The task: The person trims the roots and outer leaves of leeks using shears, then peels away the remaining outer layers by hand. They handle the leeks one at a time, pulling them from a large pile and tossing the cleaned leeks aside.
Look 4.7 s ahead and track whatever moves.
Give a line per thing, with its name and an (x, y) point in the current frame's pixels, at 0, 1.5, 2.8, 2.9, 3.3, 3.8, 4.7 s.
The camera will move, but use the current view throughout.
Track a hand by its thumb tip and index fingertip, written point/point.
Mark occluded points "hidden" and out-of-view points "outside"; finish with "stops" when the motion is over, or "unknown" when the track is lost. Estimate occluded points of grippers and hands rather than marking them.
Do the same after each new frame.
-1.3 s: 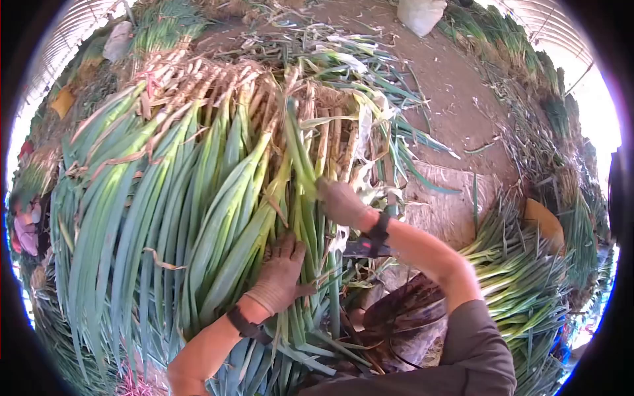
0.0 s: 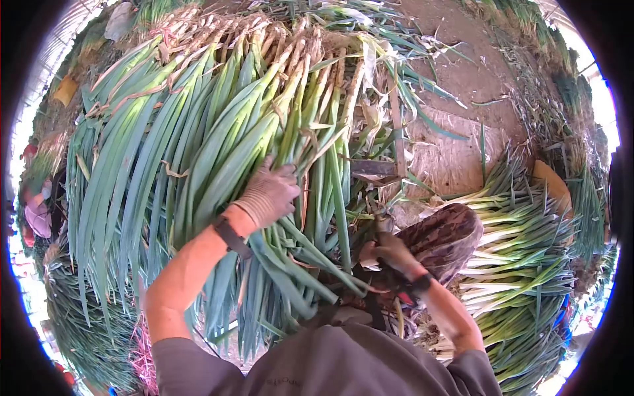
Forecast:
wand-shaped peeling tool with lever and hose: (381, 226) (362, 219) (416, 215) (414, 215) (395, 227) (394, 218) (381, 150)
thick leek with flared outer skin: (339, 163) (351, 172) (389, 182) (388, 183) (375, 189) (371, 182) (372, 170)
left hand: (290, 208)/(289, 196) (334, 199)/(333, 184) (389, 196)/(374, 171) (386, 201)/(375, 180) (373, 197)/(367, 189) (367, 197)/(364, 189) (367, 196)/(363, 187)
right hand: (373, 250)/(375, 239) (363, 250)/(375, 228) (411, 248)/(420, 215) (413, 253)/(418, 221) (396, 259)/(400, 234) (397, 244)/(399, 232) (384, 165)/(389, 156)

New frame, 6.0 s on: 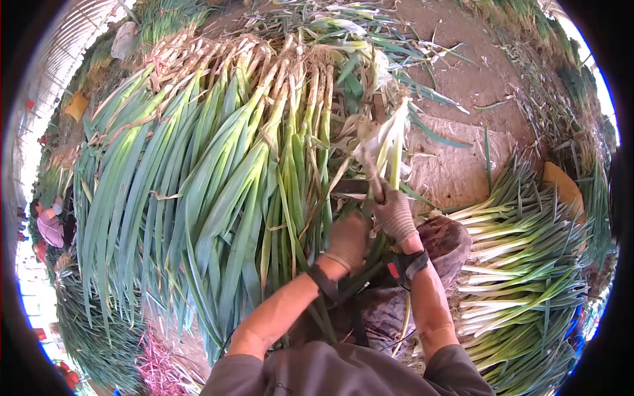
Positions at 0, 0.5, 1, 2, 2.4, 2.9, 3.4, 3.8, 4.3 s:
wand-shaped peeling tool with lever and hose: (372, 176) (362, 204) (371, 237) (364, 190) (363, 186) (353, 144) (352, 121) (376, 182) (354, 180)
slender leek: (323, 158) (323, 156) (357, 187) (341, 182) (336, 173) (335, 167) (326, 155) (339, 166) (336, 172)
left hand: (362, 230)/(364, 224) (327, 174)/(317, 156) (357, 221)/(356, 203) (352, 217)/(350, 200) (347, 211)/(348, 200) (344, 209)/(346, 206) (354, 211)/(352, 204) (360, 222)/(349, 207) (331, 203)/(328, 190)
right hand: (369, 200)/(376, 183) (364, 234)/(368, 212) (377, 271)/(382, 247) (370, 218)/(376, 202) (369, 214)/(376, 197) (356, 163)/(362, 156) (353, 137)/(358, 132) (379, 211)/(384, 196) (355, 209)/(358, 180)

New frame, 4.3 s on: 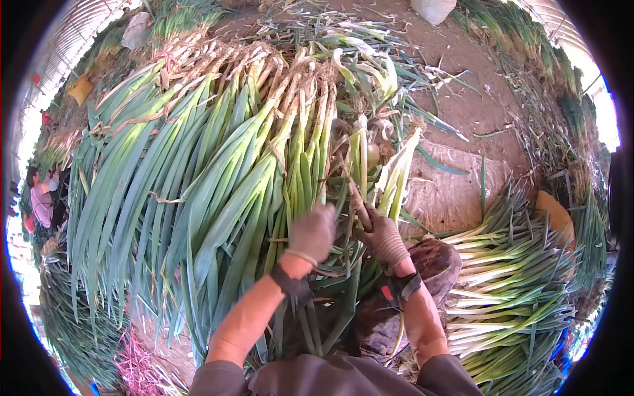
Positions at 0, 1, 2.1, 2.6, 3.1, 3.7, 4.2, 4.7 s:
wand-shaped peeling tool with lever and hose: (358, 203) (360, 261) (353, 187) (360, 196) (353, 223) (366, 219) (347, 228) (362, 232)
thin leek with long leaves: (323, 173) (330, 198) (335, 204) (336, 202) (309, 240) (93, 337) hidden hidden
left hand: (333, 223)/(331, 210) (330, 214)/(324, 208) (333, 218)/(326, 213) (335, 220)/(329, 212) (310, 248)/(304, 238) (107, 363)/(98, 347) (259, 271)/(273, 251) (339, 204)/(320, 187)
right hand: (357, 230)/(361, 202) (361, 294)/(367, 262) (354, 201)/(359, 196) (362, 221)/(365, 208) (353, 254)/(358, 228) (361, 249)/(369, 223) (348, 259)/(353, 233) (360, 264)/(367, 235)

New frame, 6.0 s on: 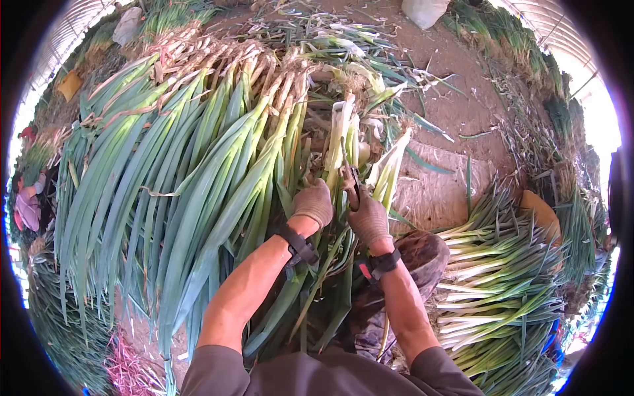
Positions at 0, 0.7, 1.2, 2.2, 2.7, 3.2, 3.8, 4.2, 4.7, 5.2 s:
wand-shaped peeling tool with lever and hose: (350, 184) (355, 127) (378, 193) (360, 222) (333, 230) (336, 201) (338, 136) (348, 151) (346, 235) (347, 188)
long leek with bushy roots: (334, 178) (335, 170) (344, 182) (331, 196) stops
medium leek with pale stalk: hidden hidden hidden (312, 169) (305, 170) (312, 172) (317, 162) (319, 171) (321, 177) (318, 180)
left hand: (328, 206)/(315, 188) (333, 205)/(319, 192) (346, 213)/(333, 201) (328, 192)/(323, 181) (310, 187)/(295, 171) (309, 181)/(302, 178) (311, 182)/(305, 176) (310, 180)/(307, 181) (312, 180)/(310, 183) (309, 174)/(307, 177)
right hand: (351, 207)/(359, 194) (353, 148)/(361, 139) (369, 218)/(378, 200) (359, 250)/(368, 228) (334, 261)/(343, 234) (336, 224)/(341, 209) (335, 154)/(345, 144) (346, 175)/(353, 163) (346, 267)/(351, 242) (349, 213)/(354, 201)

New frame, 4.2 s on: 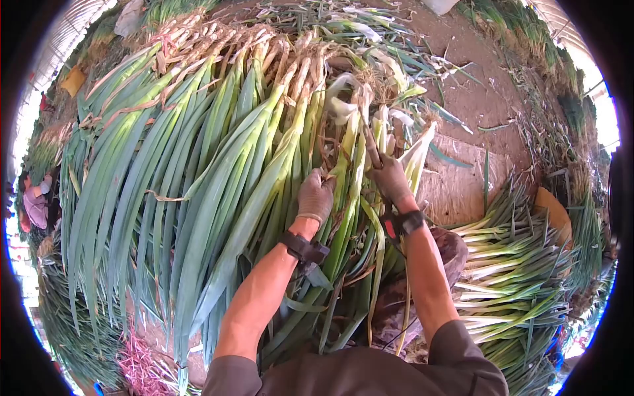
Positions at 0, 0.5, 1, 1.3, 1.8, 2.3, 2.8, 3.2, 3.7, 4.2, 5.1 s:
wand-shaped peeling tool with lever and hose: (371, 147) (369, 240) (371, 188) (377, 151) (394, 274) (420, 256) (378, 202) (396, 249) (384, 272) (388, 269) (385, 250)
long leek with bushy roots: (354, 193) (354, 193) (354, 193) (354, 193) (354, 193) (354, 193) (354, 193) (354, 193) (354, 193) (364, 208) (359, 207)
medium leek with pale stalk: (341, 168) (344, 175) (342, 181) (342, 178) (337, 175) (347, 175) (354, 168) (356, 178) (357, 181) (360, 189) (355, 189)
left hand: (331, 179)/(327, 178) (332, 178)/(330, 180) (330, 172)/(327, 174) (338, 180)/(328, 172) (331, 176)/(325, 165) (340, 180)/(334, 166) (353, 199)/(338, 177) (359, 216)/(340, 193) (351, 215)/(331, 191) (355, 219)/(339, 195) (347, 206)/(341, 195)
right hand: (369, 173)/(376, 159) (369, 274)/(374, 247) (373, 216)/(377, 202) (374, 175)/(380, 170) (404, 305)/(397, 275) (415, 290)/(415, 260) (382, 227)/(384, 209) (398, 277)/(402, 255) (387, 298)/(396, 270) (388, 297)/(396, 271) (388, 279)/(393, 251)

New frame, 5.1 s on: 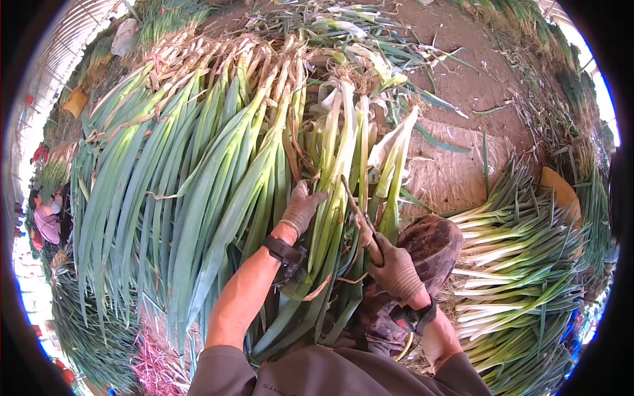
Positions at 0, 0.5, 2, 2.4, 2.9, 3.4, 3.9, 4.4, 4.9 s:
wand-shaped peeling tool with lever and hose: (366, 234) (363, 155) (300, 197) (299, 159) (300, 120) (304, 151) (309, 169) (341, 189) (309, 199)
long leek with bushy roots: (337, 193) (342, 190) (360, 163) stops
medium leek with pale stalk: (325, 173) (329, 165) (342, 145) stops
large leek with broad leaves: (275, 144) (275, 144) (272, 148) (275, 145) (281, 151) (282, 165) (295, 194) (375, 205) (370, 208)
leek with dry brown outer leaf: hidden hidden hidden hidden hidden hidden (242, 133) (242, 133) (270, 124)
left hand: (327, 193)/(322, 184) (333, 193)/(325, 182) (269, 164)/(261, 155) (267, 158)/(261, 158) (287, 177)/(267, 163) (294, 214)/(271, 193) (317, 229)/(305, 215) (358, 264)/(345, 242) (274, 150)/(268, 142)
right hand: (370, 262)/(375, 235) (367, 178)/(370, 165) (307, 224)/(312, 201) (303, 176)/(312, 166) (302, 133)/(310, 129) (308, 174)/(315, 161) (317, 193)/(321, 178) (346, 219)/(350, 191) (320, 230)/(322, 205)

